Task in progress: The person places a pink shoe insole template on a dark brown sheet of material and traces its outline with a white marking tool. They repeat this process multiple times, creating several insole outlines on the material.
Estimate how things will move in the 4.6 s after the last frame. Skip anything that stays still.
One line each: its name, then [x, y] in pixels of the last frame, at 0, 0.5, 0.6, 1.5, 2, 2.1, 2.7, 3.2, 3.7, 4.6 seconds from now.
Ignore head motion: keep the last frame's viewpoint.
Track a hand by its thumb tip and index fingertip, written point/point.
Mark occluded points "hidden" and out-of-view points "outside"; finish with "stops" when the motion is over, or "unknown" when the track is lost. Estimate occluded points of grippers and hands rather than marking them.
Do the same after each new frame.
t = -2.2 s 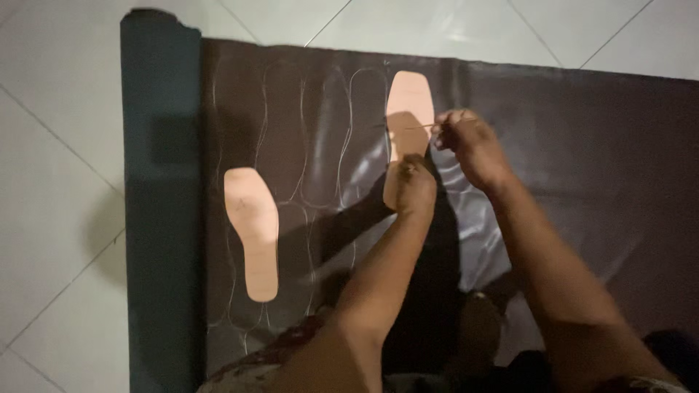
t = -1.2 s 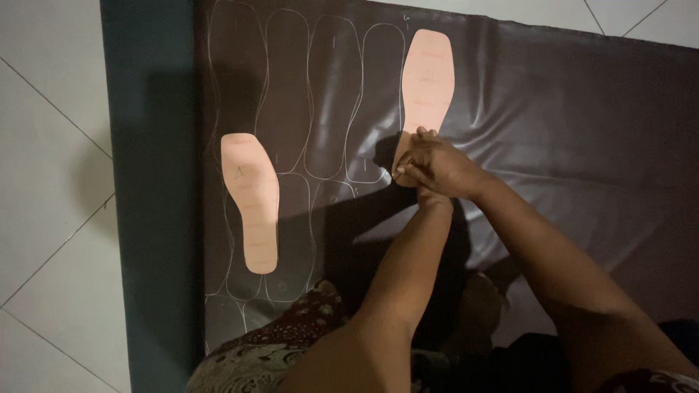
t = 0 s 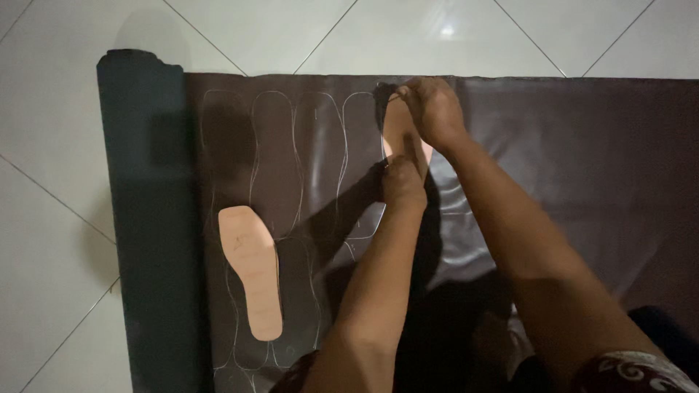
pink insole template: [405, 151] [405, 152] [406, 154] [407, 150] [408, 149] [408, 150] [407, 150] [398, 149] [442, 183] [433, 165]
thin marking pen: [393, 98] [407, 89] [416, 89] [413, 231] [400, 223] [400, 224] [417, 222] [439, 187] [480, 182] hidden
left hand: [409, 161]/[405, 168] [407, 166]/[400, 141] [408, 169]/[401, 132] [401, 193]/[402, 120] [406, 184]/[403, 119] [411, 176]/[402, 118] [414, 168]/[399, 118] [409, 182]/[373, 127] [431, 162]/[445, 165] [418, 191]/[420, 148]
right hand: [401, 90]/[407, 88] [412, 85]/[415, 84] [421, 85]/[423, 85] [420, 255]/[414, 239] [406, 225]/[405, 220] [405, 226]/[405, 221] [427, 219]/[425, 216] [439, 182]/[433, 190] [487, 167]/[453, 179] [434, 188]/[447, 150]

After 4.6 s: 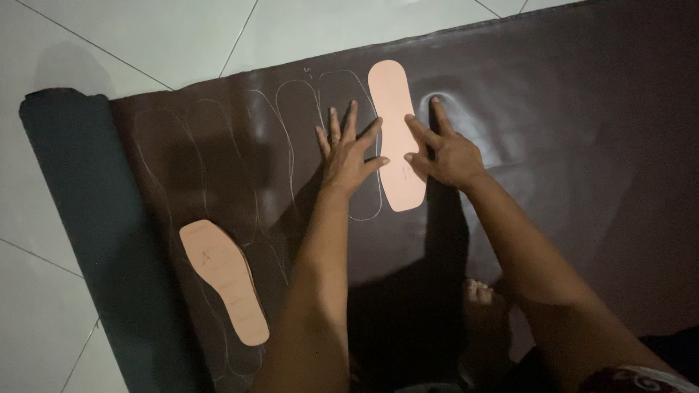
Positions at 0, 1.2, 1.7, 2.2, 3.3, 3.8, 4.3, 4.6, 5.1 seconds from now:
thin marking pen: hidden hidden hidden [405, 153] [387, 183] [383, 101] [389, 67] [409, 66] [430, 186]
left hand: [388, 166]/[381, 122] [384, 156]/[383, 122] [391, 156]/[391, 137] [411, 168]/[414, 144] [413, 188]/[415, 154] [419, 171]/[404, 124] [418, 151]/[392, 136] [405, 155]/[396, 118] [401, 176]/[398, 110]
right hand: [404, 160]/[409, 117] [406, 161]/[413, 120] [407, 161]/[414, 120] [418, 149]/[413, 152] [389, 174]/[390, 174] [385, 92]/[391, 89] [390, 62]/[393, 63] [412, 62]/[415, 60] [440, 207]/[432, 195]

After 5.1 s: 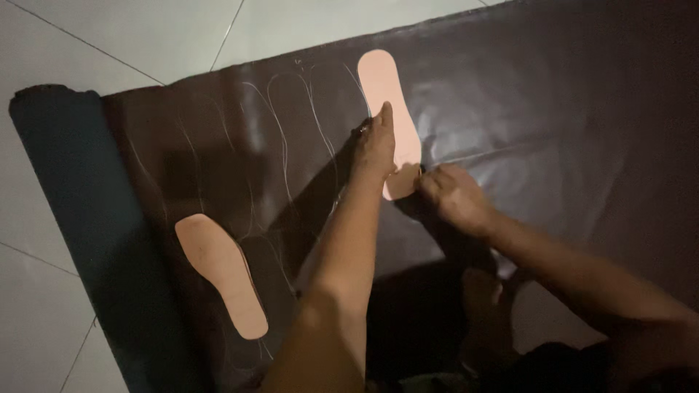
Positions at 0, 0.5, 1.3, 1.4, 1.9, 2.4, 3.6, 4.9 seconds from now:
pink insole template: [395, 124] [396, 122] [396, 124] [395, 124] [394, 118] [407, 115] [408, 133] [412, 127]
thin marking pen: [419, 174] [396, 195] [403, 199] [415, 191] [430, 150] [436, 137] hidden hidden
left hand: [390, 165]/[384, 99] [389, 164]/[385, 99] [392, 169]/[384, 101] [393, 170]/[385, 102] [408, 153]/[363, 124] [409, 151]/[377, 140] [403, 165]/[386, 120] [410, 164]/[390, 114]
right hand: [430, 194]/[422, 183] [402, 194]/[401, 190] [409, 200]/[410, 197] [419, 191]/[422, 189] [427, 150]/[425, 151] [419, 146]/[439, 134] [414, 138]/[429, 95] [417, 131]/[429, 86]

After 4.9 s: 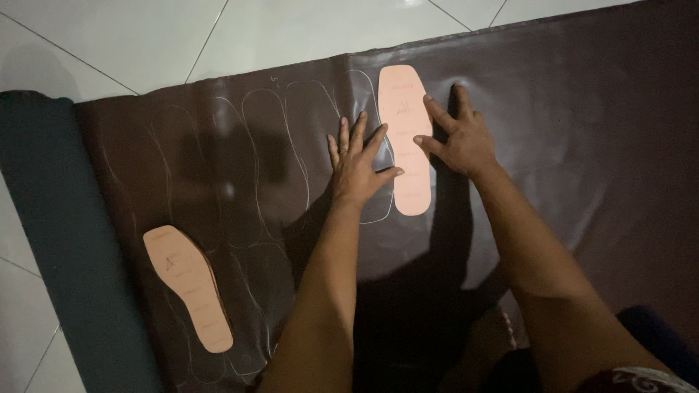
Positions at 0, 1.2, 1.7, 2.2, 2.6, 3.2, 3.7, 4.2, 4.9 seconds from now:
pink insole template: [407, 140] [408, 138] [409, 137] [409, 136] [408, 130] [406, 127] [406, 127] [403, 121] [403, 131]
thin marking pen: hidden hidden hidden hidden [412, 133] [397, 197] [395, 197] [392, 141] [386, 69]
left hand: [402, 178]/[385, 125] [400, 189]/[387, 125] [399, 189]/[387, 126] [393, 177]/[398, 141] [422, 167]/[413, 148] [419, 180]/[420, 148] [418, 184]/[424, 154] [425, 175]/[417, 150] [415, 154]/[392, 135]
right hand: [413, 144]/[428, 99] [414, 144]/[429, 98] [416, 143]/[430, 97] [415, 142]/[430, 98] [426, 123]/[419, 125] [394, 197]/[405, 196] [395, 198]/[404, 198] [393, 135]/[400, 131] [391, 57]/[394, 61]

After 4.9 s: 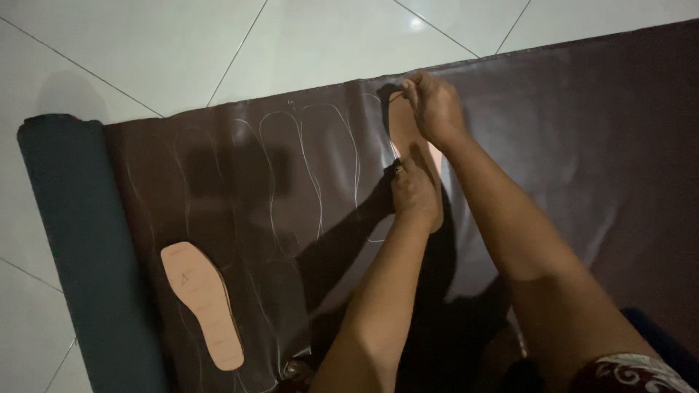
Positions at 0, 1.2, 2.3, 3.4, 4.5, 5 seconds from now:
pink insole template: [415, 153] [418, 153] [419, 151] [464, 129] [449, 151] [448, 151]
thin marking pen: [399, 95] [442, 183] [428, 226] [473, 175] hidden hidden
left hand: [427, 176]/[404, 156] [416, 182]/[406, 135] [417, 155]/[404, 137] [435, 168]/[436, 152] [434, 189]/[430, 140] [435, 190]/[435, 142]
right hand: [404, 83]/[406, 87] [453, 192]/[448, 189] [436, 227]/[440, 226] [459, 175]/[458, 177] [448, 176]/[459, 131] [448, 176]/[461, 133]

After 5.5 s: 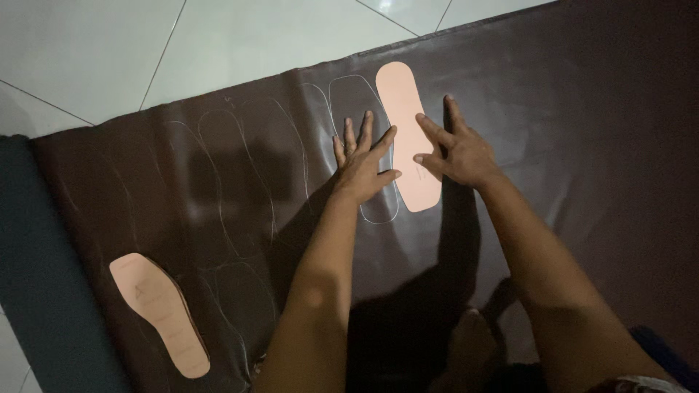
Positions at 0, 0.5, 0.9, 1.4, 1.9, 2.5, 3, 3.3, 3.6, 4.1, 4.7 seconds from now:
thin marking pen: hidden hidden hidden hidden hidden hidden [410, 177] [407, 201] [407, 201] [394, 158] [385, 82]
left hand: [399, 178]/[395, 128] [400, 179]/[395, 129] [400, 179]/[396, 128] [398, 175]/[396, 127] [397, 175]/[397, 129] [413, 166]/[415, 157] [437, 189]/[436, 164] [445, 189]/[435, 159] [439, 201]/[439, 165] [439, 196]/[433, 166] [434, 173]/[406, 122]
right hand: [412, 162]/[421, 117] [414, 163]/[422, 119] [415, 165]/[424, 120] [414, 164]/[423, 118] [414, 166]/[424, 120] [418, 162]/[423, 119] [420, 176]/[414, 174] [406, 200]/[411, 198] [406, 201]/[411, 199] [400, 159]/[401, 150] [388, 69]/[392, 67]

